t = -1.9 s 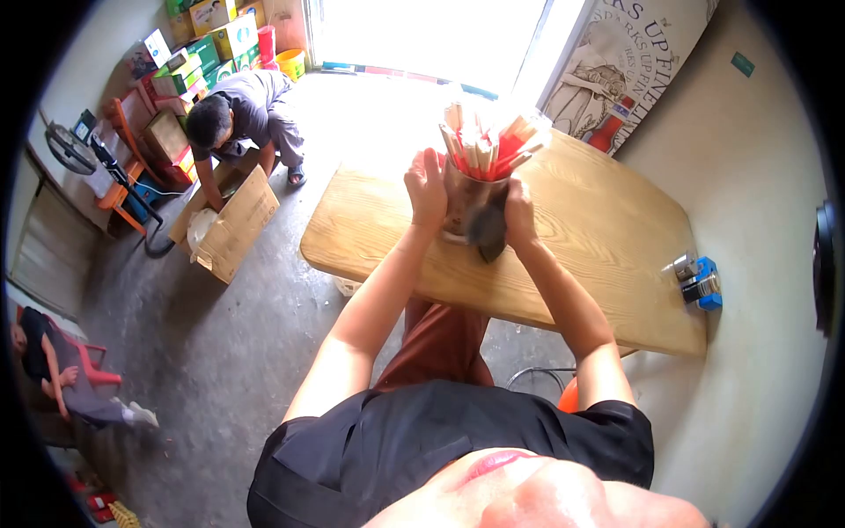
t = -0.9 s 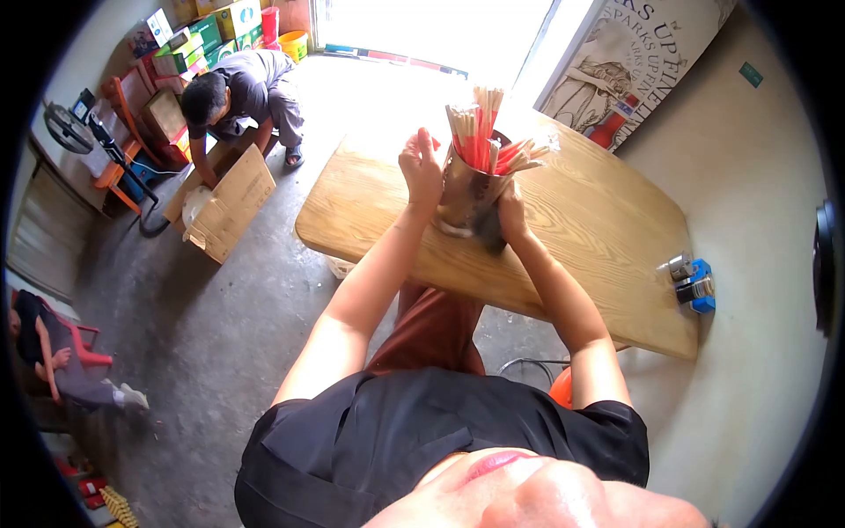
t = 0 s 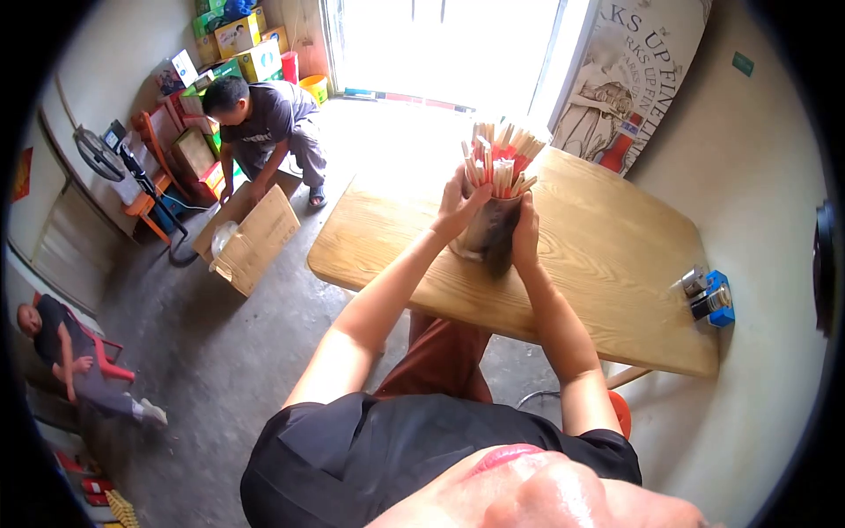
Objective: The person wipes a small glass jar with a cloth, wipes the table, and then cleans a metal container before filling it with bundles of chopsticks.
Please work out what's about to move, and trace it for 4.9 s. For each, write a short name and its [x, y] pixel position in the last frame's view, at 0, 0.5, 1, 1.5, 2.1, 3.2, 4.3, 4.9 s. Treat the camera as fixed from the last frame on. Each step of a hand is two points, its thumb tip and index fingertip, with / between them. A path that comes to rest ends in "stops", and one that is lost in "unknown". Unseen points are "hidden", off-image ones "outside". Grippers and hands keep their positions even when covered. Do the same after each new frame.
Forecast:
metal container of chopsticks: [485, 222] [484, 218] [476, 219] [489, 217] [482, 216] [499, 197] stops
left hand: [490, 185]/[482, 166] [467, 164]/[478, 173] [447, 157]/[470, 164] [509, 204]/[476, 170] [493, 203]/[471, 157] [520, 213]/[475, 161] unknown
right hand: [529, 197]/[512, 181] [525, 197]/[510, 193] [516, 193]/[498, 197] [535, 197]/[515, 192] [524, 190]/[510, 189] [533, 197]/[518, 190] stops

